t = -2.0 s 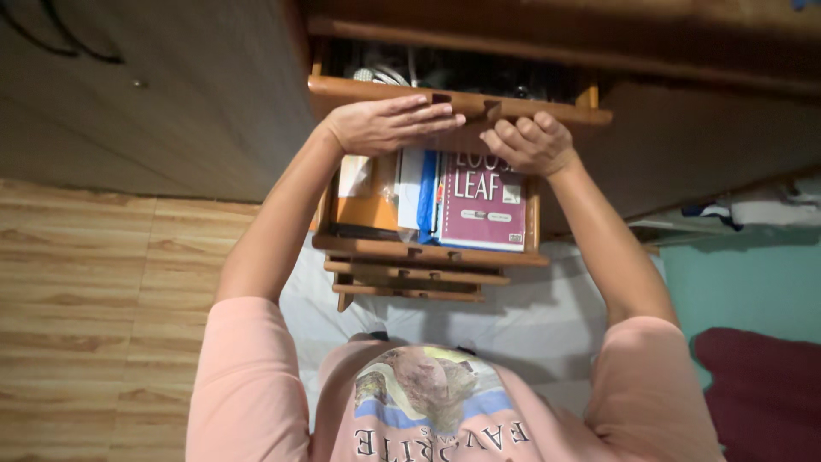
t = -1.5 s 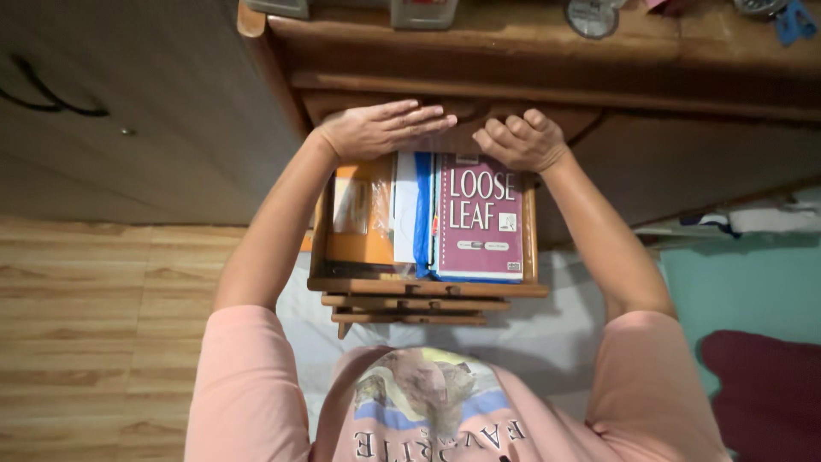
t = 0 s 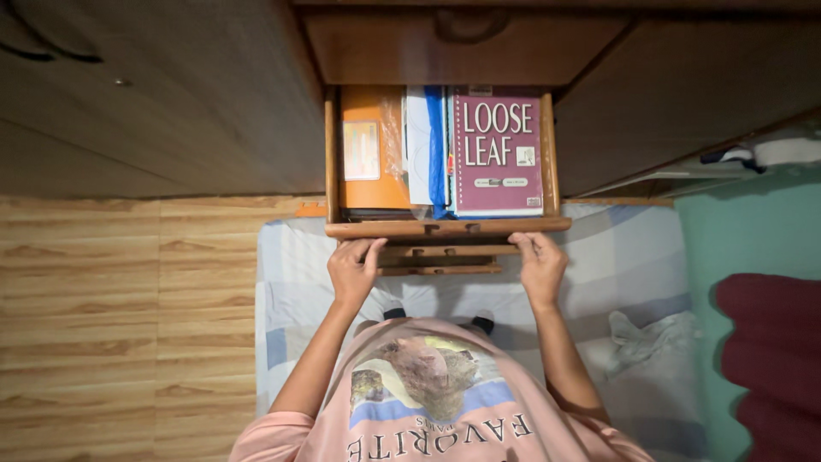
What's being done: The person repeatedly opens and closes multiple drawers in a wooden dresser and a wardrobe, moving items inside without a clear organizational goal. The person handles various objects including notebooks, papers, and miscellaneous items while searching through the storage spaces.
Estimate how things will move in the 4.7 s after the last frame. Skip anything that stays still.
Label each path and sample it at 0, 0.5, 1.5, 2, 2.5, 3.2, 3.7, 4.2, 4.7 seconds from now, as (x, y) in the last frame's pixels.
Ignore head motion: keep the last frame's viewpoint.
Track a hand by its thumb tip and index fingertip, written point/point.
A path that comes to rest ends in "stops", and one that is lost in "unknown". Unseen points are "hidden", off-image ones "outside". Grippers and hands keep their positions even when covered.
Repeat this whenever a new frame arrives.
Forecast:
wooden drawer with loose leaf notebook: (445, 195) (447, 162) (444, 113) (446, 89) stops
wooden drawer with papers and index cards: (436, 250) (436, 250) (436, 250) (436, 250) (446, 209) (440, 159) (428, 113) (424, 115) (440, 115)
left hand: (379, 240)/(378, 242) (380, 204)/(378, 207) (377, 107)/(377, 114) (389, 189)/(385, 191) (389, 249)/(391, 251) (382, 192)/(386, 195) (373, 123)/(376, 128) (372, 108)/(374, 114) (351, 215)/(349, 217)
right hand: (518, 235)/(515, 235) (518, 196)/(515, 198) (515, 102)/(513, 108) (495, 175)/(494, 173) (495, 247)/(486, 249) (486, 191)/(478, 197) (474, 123)/(467, 132) (470, 112)/(464, 120) (471, 222)/(465, 225)

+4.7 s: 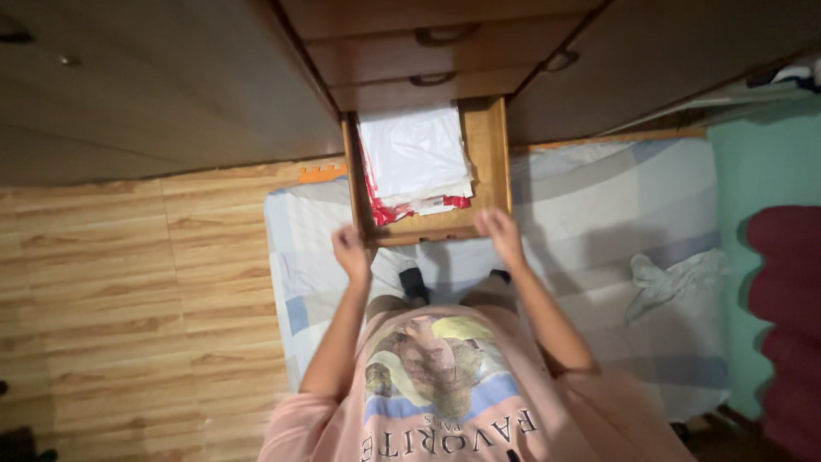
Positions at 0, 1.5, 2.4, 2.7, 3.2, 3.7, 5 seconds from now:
wooden drawer with white and red bags: (427, 193) (444, 164) (397, 65) (403, 29) stops
small wooden cabinet door: (374, 279) (374, 279) (374, 279) (374, 279) (351, 145) (387, 126) (428, 54)
left hand: (354, 224)/(353, 225) (394, 204)/(391, 192) (340, 93)/(331, 81) (330, 147)/(318, 138) (344, 143)/(335, 135) (383, 119)/(378, 115) (402, 40)/(402, 42)
right hand: (485, 211)/(478, 214) (490, 197)/(484, 191) (451, 73)/(449, 58) (406, 153)/(400, 152) (352, 218)/(360, 187) (446, 155)/(457, 144) (482, 33)/(479, 32)

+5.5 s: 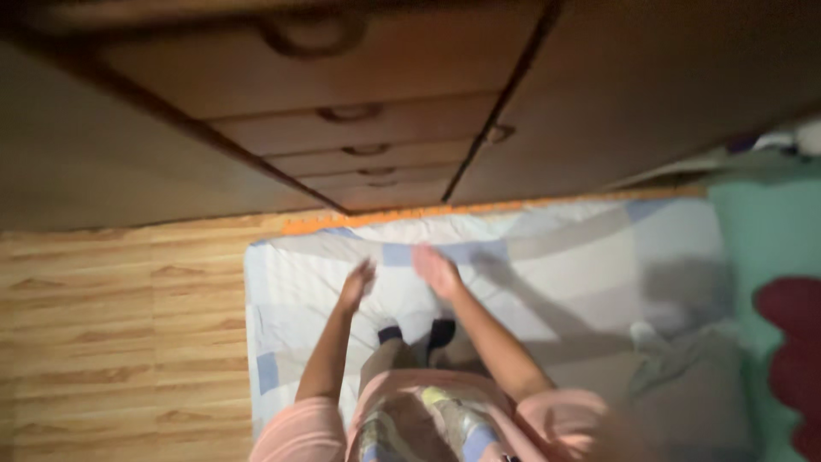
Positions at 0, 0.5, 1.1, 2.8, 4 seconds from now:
left hand: (367, 262)/(372, 252) (315, 322)/(313, 309) (144, 357)/(147, 344) outside outside
right hand: (429, 245)/(415, 240) (368, 243)/(362, 238) outside unknown

